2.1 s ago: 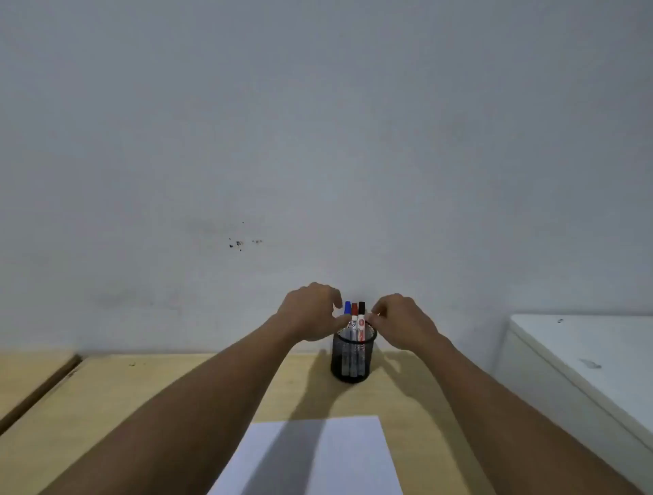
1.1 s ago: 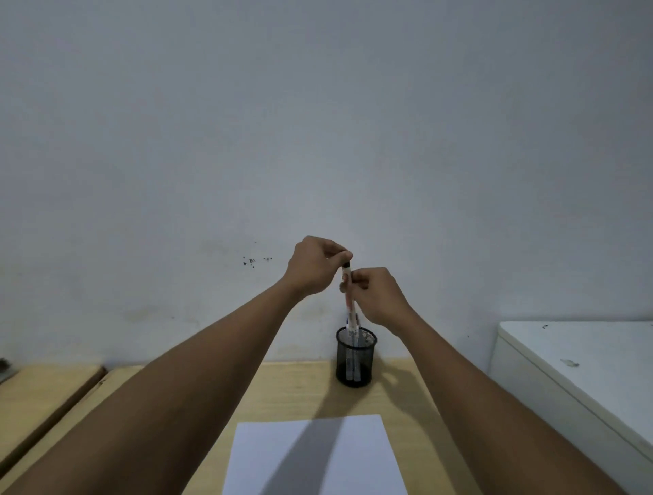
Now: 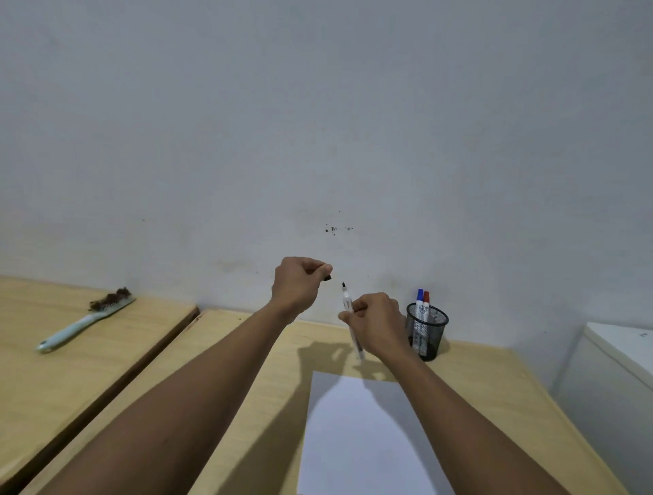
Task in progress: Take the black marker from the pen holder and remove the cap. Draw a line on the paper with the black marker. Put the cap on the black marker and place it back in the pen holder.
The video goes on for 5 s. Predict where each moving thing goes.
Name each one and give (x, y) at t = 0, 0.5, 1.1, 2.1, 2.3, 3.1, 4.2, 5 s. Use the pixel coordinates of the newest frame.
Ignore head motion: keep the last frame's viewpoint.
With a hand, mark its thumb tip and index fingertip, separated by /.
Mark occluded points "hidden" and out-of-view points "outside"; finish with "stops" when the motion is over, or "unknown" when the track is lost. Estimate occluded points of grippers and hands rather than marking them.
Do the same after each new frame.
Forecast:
black marker: (352, 322) (354, 356) (340, 340) (339, 345) (340, 345) (337, 346) (363, 320) (456, 310)
black marker cap: (326, 277) (311, 316) (296, 358) (296, 358) (296, 358) (296, 358) (296, 358) (396, 318)
left hand: (330, 264)/(331, 270) (300, 351)/(298, 350) (316, 397)/(314, 382) (324, 415)/(312, 388) (323, 415)/(312, 385) (323, 416)/(313, 380) (308, 354)/(296, 347) (396, 321)/(395, 315)
right hand: (338, 311)/(348, 318) (354, 340)/(358, 333) (324, 349)/(327, 358) (323, 354)/(328, 366) (324, 352)/(329, 365) (322, 354)/(325, 366) (346, 320)/(342, 330) (413, 302)/(408, 311)

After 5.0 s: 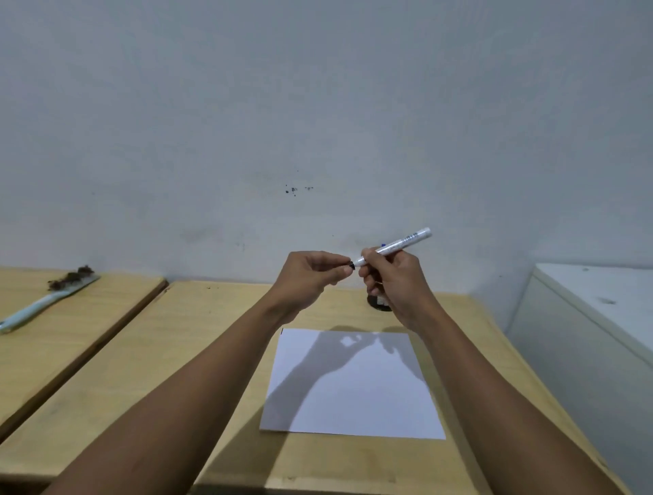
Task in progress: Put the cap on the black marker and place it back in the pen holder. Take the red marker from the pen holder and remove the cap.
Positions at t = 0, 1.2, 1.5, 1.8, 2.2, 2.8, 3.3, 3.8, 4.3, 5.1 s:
black marker: (394, 247) (416, 217) (410, 242) (401, 259) (397, 271) stops
black marker cap: (350, 265) (408, 209) (419, 215) (405, 236) (398, 251) stops
red marker: (388, 277) (388, 277) (388, 277) (388, 277) (388, 275) (391, 242) (383, 218) (364, 257) (362, 264) (343, 291)
red marker cap: (390, 250) (390, 250) (390, 250) hidden hidden hidden (344, 209) (321, 250) (317, 258) hidden
left hand: (349, 268)/(349, 263) (413, 209)/(409, 197) (390, 234)/(391, 225) (390, 248)/(392, 245) (390, 245)/(390, 244) (382, 209)/(383, 208) (338, 203)/(338, 199) (316, 238)/(319, 239) (316, 250)/(318, 257) (263, 311)/(259, 296)
right hand: (365, 249)/(361, 259) (408, 220)/(409, 214) (411, 235)/(413, 222) (402, 255)/(401, 227) (399, 255)/(393, 240) (415, 224)/(414, 213) (367, 202)/(361, 212) (337, 247)/(337, 250) (334, 262)/(335, 254) (318, 300)/(322, 290)

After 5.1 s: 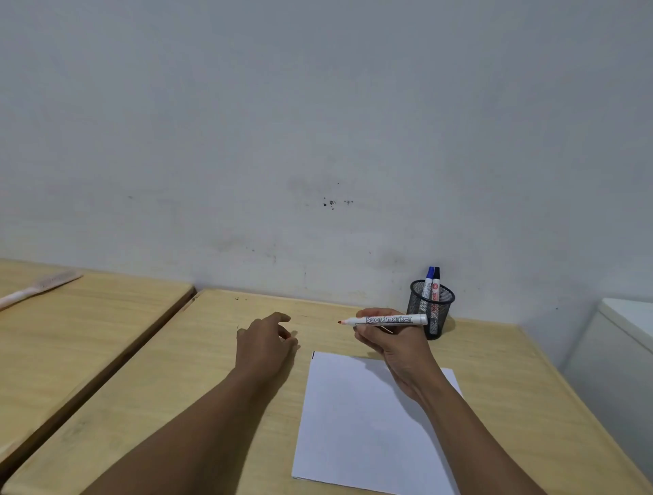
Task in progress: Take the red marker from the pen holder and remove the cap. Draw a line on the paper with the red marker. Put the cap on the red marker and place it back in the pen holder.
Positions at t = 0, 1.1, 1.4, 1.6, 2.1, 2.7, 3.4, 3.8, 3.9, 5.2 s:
red marker: (385, 320) (344, 325) (341, 326) (341, 326) (340, 327) (361, 303) (457, 282) (532, 240) (540, 236) (474, 247)
red marker cap: hidden (288, 338) (288, 338) (288, 338) (288, 338) (311, 318) (346, 287) (434, 249) (441, 250) (486, 218)
left hand: (294, 332)/(289, 315) (321, 382)/(313, 356) (321, 382)/(313, 358) (321, 383)/(313, 359) (320, 382)/(312, 358) (320, 362)/(295, 322) (352, 289)/(345, 283) (432, 250)/(431, 245) (441, 252)/(438, 246) (441, 246)/(433, 234)
right hand: (358, 329)/(361, 318) (324, 332)/(325, 340) (322, 332)/(324, 341) (322, 333)/(324, 340) (319, 336)/(324, 341) (341, 304)/(337, 313) (420, 276)/(410, 286) (469, 231)/(450, 244) (470, 229)/(452, 244) (469, 238)/(470, 234)

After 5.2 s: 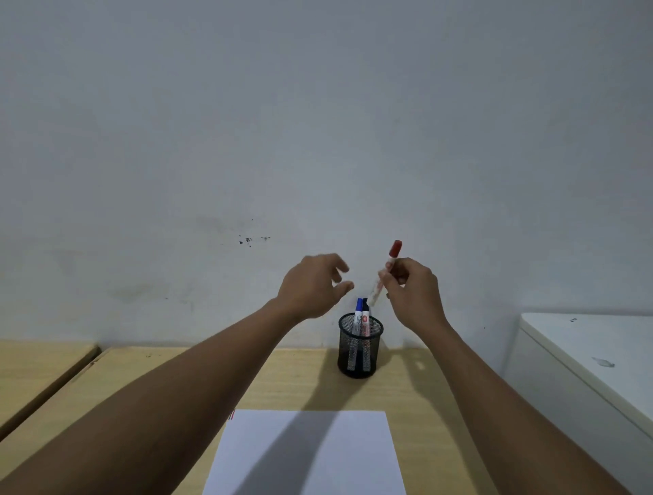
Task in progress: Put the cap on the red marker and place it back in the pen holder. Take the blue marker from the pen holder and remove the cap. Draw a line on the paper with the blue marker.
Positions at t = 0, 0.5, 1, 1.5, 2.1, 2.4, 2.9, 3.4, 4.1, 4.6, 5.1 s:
red marker: (383, 280) (372, 318) (365, 339) stops
red marker cap: (396, 248) (374, 290) (369, 305) stops
blue marker: (355, 337) (356, 332) (346, 300) (340, 298) (302, 356) (310, 376) (294, 378) (271, 377) (269, 377) (273, 377) (309, 347)
blue marker cap: (359, 304) (359, 303) (335, 271) (285, 285) (211, 344) (195, 394) (200, 407) (200, 407) (200, 407) (200, 407) (196, 395)
left hand: (355, 280)/(347, 267) (364, 312)/(354, 303) (343, 271)/(338, 269) (289, 274)/(294, 281) (225, 338)/(224, 341) (205, 391)/(200, 386) (206, 406)/(192, 392) (219, 453)/(225, 426) (225, 461)/(227, 427) (226, 463)/(224, 426) (210, 393)/(208, 399)
right hand: (383, 269)/(384, 264) (369, 307)/(371, 279) (376, 287)/(377, 270) (315, 278)/(307, 286) (271, 359)/(275, 345) (282, 384)/(287, 370) (261, 387)/(270, 381) (244, 383)/(246, 400) (241, 386)/(246, 409) (245, 387)/(246, 402) (280, 347)/(274, 362)

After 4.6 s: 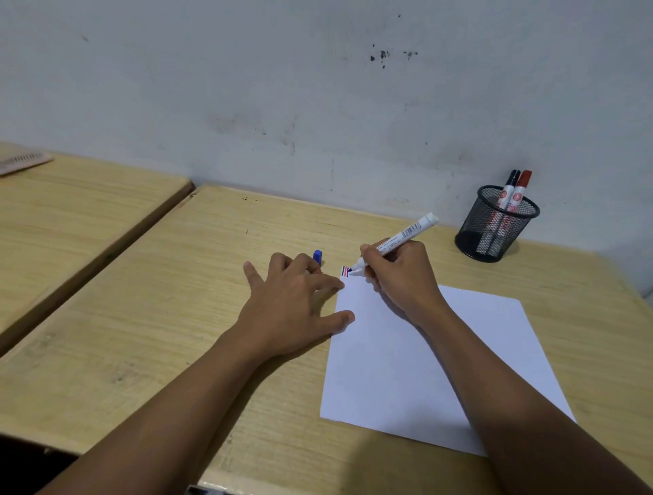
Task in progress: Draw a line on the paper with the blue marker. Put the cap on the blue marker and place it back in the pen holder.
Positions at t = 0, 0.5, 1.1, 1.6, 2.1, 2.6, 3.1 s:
blue marker: (395, 242) (479, 209) outside outside outside (590, 146) (518, 206)
blue marker cap: (317, 257) (312, 244) (599, 157) outside outside (645, 91) (531, 171)
left hand: (354, 315)/(340, 281) (328, 245)/(324, 251) (590, 160)/(600, 158) outside outside (542, 190)/(523, 142) (515, 213)/(496, 185)
right hand: (364, 246)/(363, 262) (435, 203)/(426, 220) (648, 111)/(589, 161) outside outside (601, 126)/(649, 74) (535, 178)/(533, 158)

